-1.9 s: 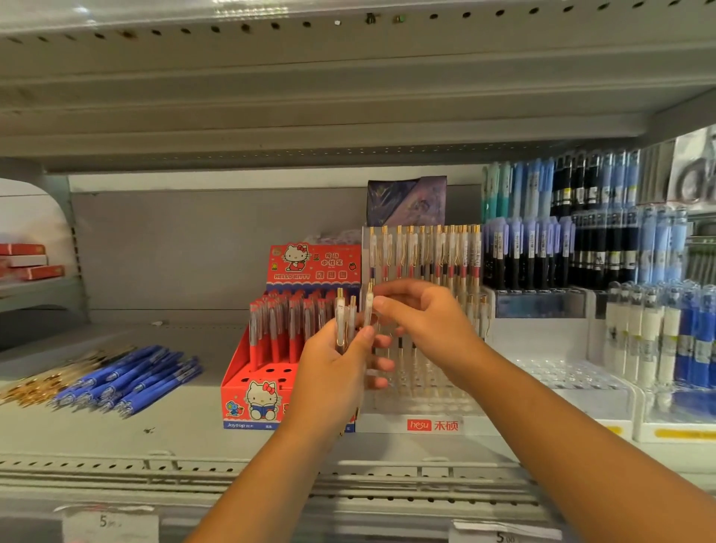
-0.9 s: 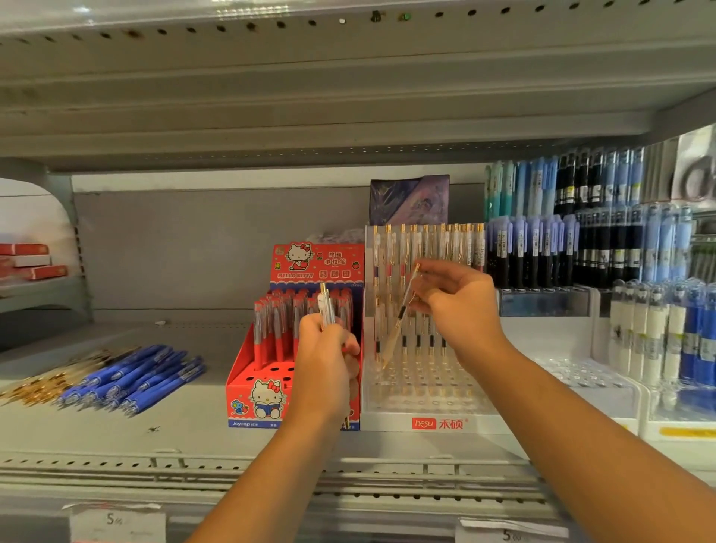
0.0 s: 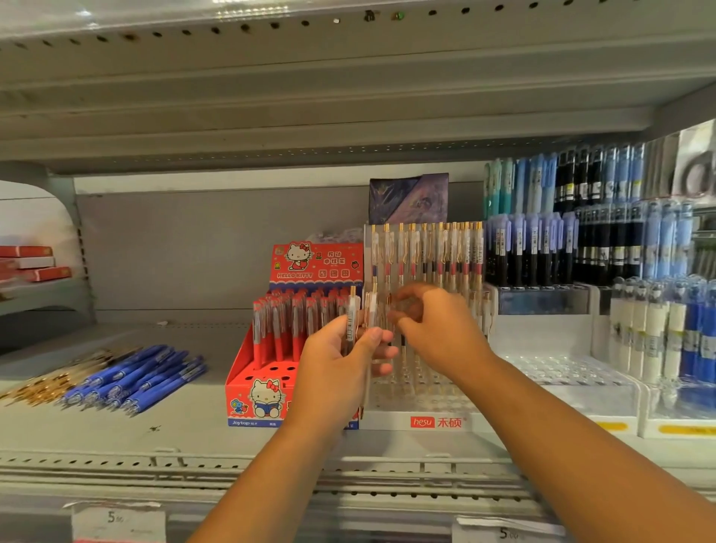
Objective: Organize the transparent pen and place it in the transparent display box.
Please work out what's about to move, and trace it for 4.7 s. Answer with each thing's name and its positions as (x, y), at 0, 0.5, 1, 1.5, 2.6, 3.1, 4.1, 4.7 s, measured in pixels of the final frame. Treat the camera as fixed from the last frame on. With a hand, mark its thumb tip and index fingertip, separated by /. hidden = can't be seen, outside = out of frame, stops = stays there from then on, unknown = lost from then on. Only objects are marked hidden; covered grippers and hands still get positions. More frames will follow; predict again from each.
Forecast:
transparent gold-trimmed pen: (369, 317) (382, 331) (418, 305) (405, 334) hidden hidden hidden hidden
transparent gold-trimmed pen: (352, 325) (350, 326) (335, 317) (371, 318) (443, 302) (427, 325) hidden hidden
left hand: (374, 327)/(387, 320) (374, 323)/(387, 311) (335, 319)/(345, 332) (371, 321)/(377, 309) (418, 325)/(406, 271) (400, 342)/(412, 286) (298, 369)/(291, 328) outside/(7, 359)
right hand: (392, 305)/(389, 293) (387, 296)/(385, 279) (434, 268)/(433, 241) (409, 295)/(401, 280) (445, 262)/(466, 240) (415, 291)/(426, 280) (325, 363)/(318, 343) (82, 365)/(93, 352)

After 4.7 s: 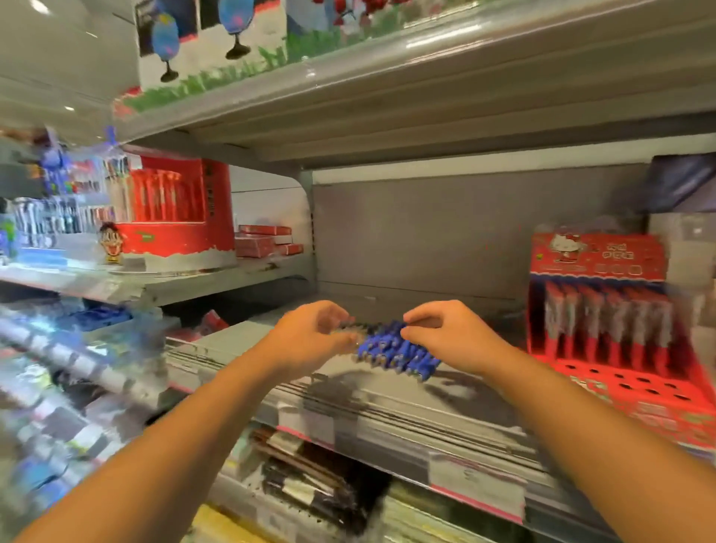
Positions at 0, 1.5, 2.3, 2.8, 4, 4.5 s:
bunch of transparent pens: hidden (328, 341) (322, 319) (366, 271) outside outside
transparent gold-trimmed pen: hidden hidden (370, 300) (396, 269) outside outside
left hand: (357, 335)/(351, 319) (332, 336)/(320, 337) (325, 320)/(326, 320) (357, 279)/(363, 267) outside outside
right hand: (402, 333)/(401, 323) (345, 326)/(351, 325) (370, 293)/(362, 284) (398, 248)/(393, 254) outside outside

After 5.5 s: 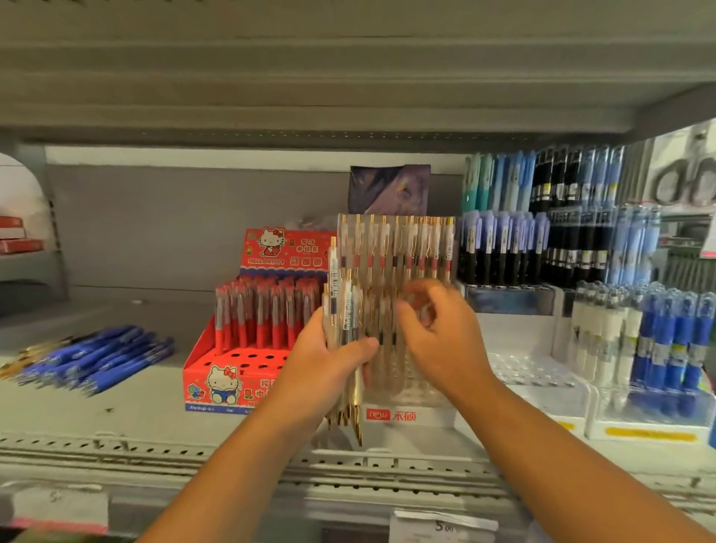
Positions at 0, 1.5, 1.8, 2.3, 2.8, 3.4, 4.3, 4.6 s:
transparent gold-trimmed pen: hidden hidden (366, 327) (379, 335) (436, 306) (425, 334) hidden hidden
transparent gold-trimmed pen: hidden hidden hidden hidden hidden hidden (411, 328) (451, 309)
left hand: (376, 339)/(372, 307) (368, 328)/(358, 298) (373, 327)/(361, 298) (379, 329)/(371, 299) (369, 318)/(358, 296) (376, 332)/(367, 314) (371, 327)/(352, 303) (367, 331)/(361, 313)
right hand: (398, 300)/(400, 283) (409, 314)/(410, 297) (407, 315)/(411, 296) (385, 305)/(400, 281) (444, 282)/(453, 256) (424, 321)/(430, 301) (426, 290)/(436, 272) (460, 271)/(470, 260)

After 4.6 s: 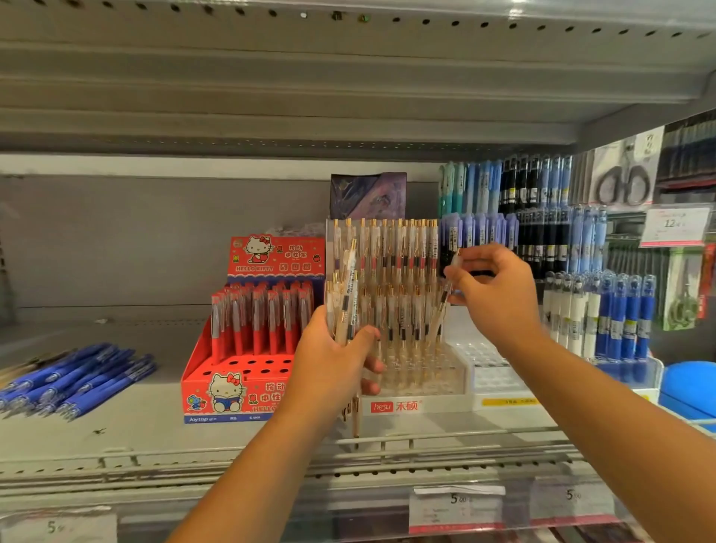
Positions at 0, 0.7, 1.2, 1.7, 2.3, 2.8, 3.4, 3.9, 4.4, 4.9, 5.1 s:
bunch of transparent pens: (345, 325) (346, 326) (353, 324) (353, 323) (348, 321) (346, 320) (291, 317) (271, 313) (286, 321) stops
transparent gold-trimmed pen: (444, 302) (434, 331) hidden hidden hidden hidden hidden hidden hidden hidden hidden
transparent gold-trimmed pen: hidden hidden (368, 350) (438, 310) (441, 329) hidden hidden hidden hidden hidden hidden
transparent gold-trimmed pen: hidden hidden hidden (369, 325) (364, 322) (366, 316) (345, 315) (351, 317) (341, 340) hidden hidden
left hand: (371, 326)/(363, 310) (373, 326)/(372, 317) (385, 328)/(385, 315) (382, 330)/(372, 320) (376, 323)/(367, 309) (374, 318)/(367, 305) (319, 312)/(311, 308) (294, 303)/(290, 312) (301, 318)/(301, 320) (312, 317)/(314, 309) (313, 315)/(315, 308)
right hand: (450, 267)/(458, 256) (429, 302)/(433, 295) (371, 326)/(370, 313) (452, 265)/(454, 258) (437, 301)/(447, 299) (407, 292)/(404, 286) (351, 282)/(366, 261) (347, 281)/(358, 265) (333, 313)/(341, 298) (318, 320)/(307, 311) (321, 319)/(311, 316)

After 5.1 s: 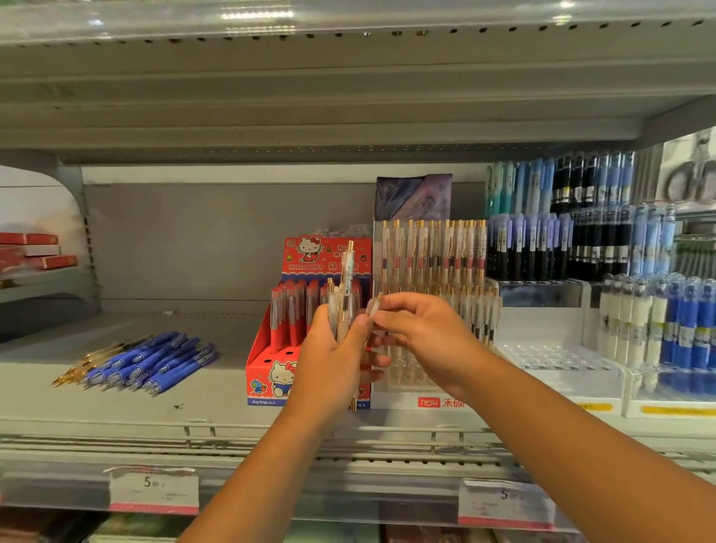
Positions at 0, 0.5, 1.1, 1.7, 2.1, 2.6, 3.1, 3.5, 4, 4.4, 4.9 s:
bunch of transparent pens: (343, 313) (339, 315) (341, 315) (350, 320) (361, 322) (346, 322) (348, 322) (355, 327) (361, 324) (353, 320) (351, 317)
transparent gold-trimmed pen: (368, 325) (406, 302) (400, 307) (399, 335) hidden hidden hidden hidden hidden hidden hidden
transparent gold-trimmed pen: hidden hidden hidden hidden (375, 327) (427, 295) (417, 327) (413, 336) hidden hidden hidden
transparent gold-trimmed pen: hidden hidden hidden hidden hidden hidden hidden (365, 324) (376, 320) (400, 308) (438, 309)
left hand: (367, 310)/(368, 303) (353, 310)/(358, 304) (352, 310)/(360, 315) (367, 320)/(372, 315) (379, 323)/(388, 315) (367, 317)/(372, 328) (360, 312)/(371, 324) (374, 324)/(380, 317) (382, 321)/(394, 322) (358, 339)/(372, 331) (352, 335)/(366, 329)
right hand: (373, 314)/(363, 311) (415, 267)/(418, 252) (398, 273)/(407, 265) (394, 309)/(402, 301) (377, 304)/(373, 286) (435, 266)/(445, 245) (409, 298)/(420, 286) (406, 312)/(414, 297) (385, 298)/(374, 290) (423, 271)/(428, 258) (441, 277)/(448, 265)

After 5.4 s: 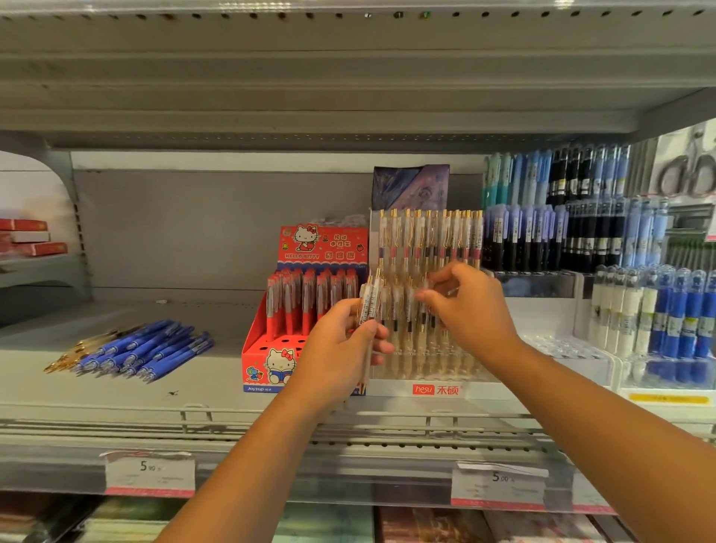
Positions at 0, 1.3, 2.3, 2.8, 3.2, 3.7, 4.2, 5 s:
transparent gold-trimmed pen: hidden (450, 290) (437, 323) hidden hidden hidden hidden hidden
transparent gold-trimmed pen: hidden (378, 325) (382, 345) (410, 337) (456, 300) (458, 307) (450, 324) hidden
left hand: (370, 320)/(386, 307) (378, 320)/(392, 318) (389, 333)/(393, 313) (424, 333)/(419, 301) (457, 316)/(439, 262) (442, 333)/(443, 266) (441, 331)/(442, 264) (253, 359)/(248, 330)
right hand: (415, 291)/(428, 283) (462, 254)/(471, 241) (434, 296)/(447, 278) (419, 307)/(428, 293) (462, 270)/(474, 249) (458, 280)/(464, 264) (447, 305)/(452, 289) (290, 358)/(287, 336)

